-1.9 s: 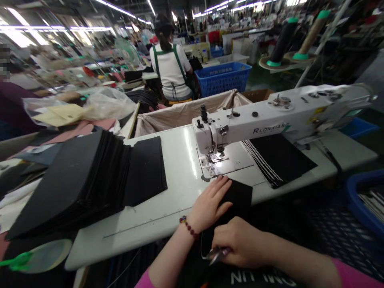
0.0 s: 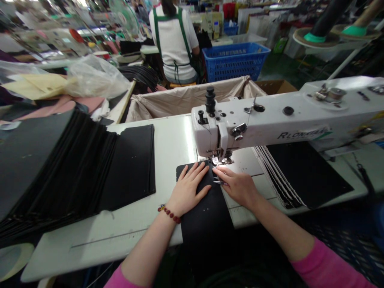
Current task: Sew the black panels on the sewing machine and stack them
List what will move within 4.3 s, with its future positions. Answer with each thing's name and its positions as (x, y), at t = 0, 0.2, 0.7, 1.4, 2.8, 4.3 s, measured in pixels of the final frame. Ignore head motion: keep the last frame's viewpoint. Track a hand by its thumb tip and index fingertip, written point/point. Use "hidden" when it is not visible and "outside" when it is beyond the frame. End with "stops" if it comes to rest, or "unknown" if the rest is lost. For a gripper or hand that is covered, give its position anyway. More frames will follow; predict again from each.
black panel: (205, 214) (203, 215) (200, 208) (197, 188) (189, 146) (188, 143)
left hand: (209, 186)/(211, 168) (209, 186)/(211, 169) (208, 186)/(211, 171) (207, 187)/(211, 172) (206, 182)/(208, 167) (205, 177)/(203, 162)

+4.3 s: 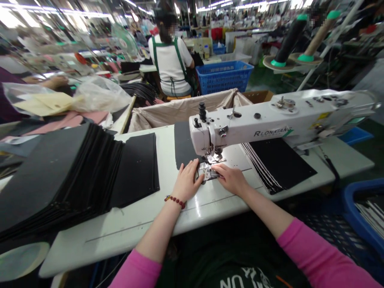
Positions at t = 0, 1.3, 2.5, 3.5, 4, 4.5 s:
black panel: (186, 146) (188, 212) (184, 212) (143, 207) (37, 174) (37, 175)
thread snips: (217, 175) (256, 209) (240, 209) (255, 195) (246, 204) (279, 192)
left hand: (202, 173)/(199, 161) (229, 218)/(230, 211) (149, 250)/(156, 236) (36, 253)/(46, 225) (50, 197)/(65, 178) (75, 198)/(71, 186)
right hand: (221, 177)/(212, 168) (250, 209)/(246, 205) (237, 211)/(228, 205) (246, 194)/(239, 185) (238, 203)/(232, 197) (267, 187)/(264, 184)

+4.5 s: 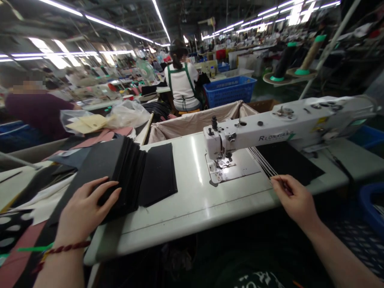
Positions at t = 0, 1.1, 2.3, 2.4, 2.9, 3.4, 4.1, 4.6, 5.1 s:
thread snips: (286, 187) (299, 188) (226, 204) (223, 207) (215, 212) (259, 194) (257, 178) (256, 178) (262, 181)
clear oil bottle with green nozzle: (51, 250) (51, 250) (74, 251) (73, 256) (204, 212) (244, 189) (243, 175) (242, 176) (248, 177)
left hand: (121, 192)/(118, 183) (233, 156)/(236, 161) (76, 251)/(47, 268) (72, 255)/(42, 273) (203, 221)/(193, 207) (203, 203)/(201, 192) (192, 205)/(196, 202) stops
right hand: (274, 183)/(272, 182) (292, 188)/(292, 175) (216, 207)/(217, 206) (212, 211)/(213, 211) (207, 227)/(207, 201) (247, 198)/(252, 184) (244, 183)/(252, 171) (243, 182)/(250, 171) (250, 184)/(255, 174)

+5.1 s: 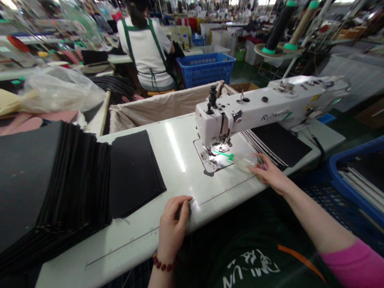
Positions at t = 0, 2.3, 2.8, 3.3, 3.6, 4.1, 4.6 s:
black panel: (283, 145) (265, 176) (214, 225) (208, 201) (214, 198) (215, 195) (215, 194)
thread snips: (262, 164) (285, 237) (225, 176) (222, 170) stops
clear oil bottle with green nozzle: (245, 162) outside stops
right hand: (251, 168)/(253, 157) (277, 227)/(267, 222) (224, 181)/(215, 173) (225, 170)/(216, 160) stops

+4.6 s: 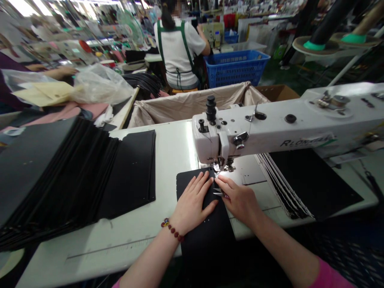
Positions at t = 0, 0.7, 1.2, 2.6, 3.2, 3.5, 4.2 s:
black panel: (205, 222) (206, 221) (205, 221) (200, 202) (195, 176) (191, 166) (189, 152)
left hand: (216, 201)/(215, 179) (216, 201)/(215, 179) (216, 199)/(216, 178) (211, 196)/(213, 181) (210, 194)/(213, 180) (209, 193)/(213, 180) (209, 191)/(210, 174)

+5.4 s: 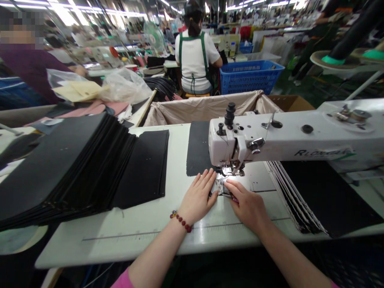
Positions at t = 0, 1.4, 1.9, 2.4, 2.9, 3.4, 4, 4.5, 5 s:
black panel: (200, 150) (201, 181) (167, 245) (190, 228) (193, 226) (193, 225) (192, 225) (198, 227) (181, 237)
thread snips: (229, 194) (232, 197) (225, 220) (290, 235) (265, 250) (264, 248) (276, 256) (275, 244) (272, 283)
left hand: (217, 192)/(218, 174) (219, 240)/(207, 201) (110, 286)/(146, 271) (228, 254)/(229, 239) (253, 246)/(253, 250) (254, 248)/(255, 251) (234, 241)/(233, 244) (122, 279)/(130, 252) (113, 263)/(123, 248)
right hand: (234, 198)/(224, 183) (239, 201)/(227, 189) (232, 220)/(216, 207) (278, 232)/(269, 222) (272, 262)/(271, 258) (267, 258)/(268, 258) (273, 252)/(270, 257) (266, 248)/(267, 238) (256, 280)/(254, 247)

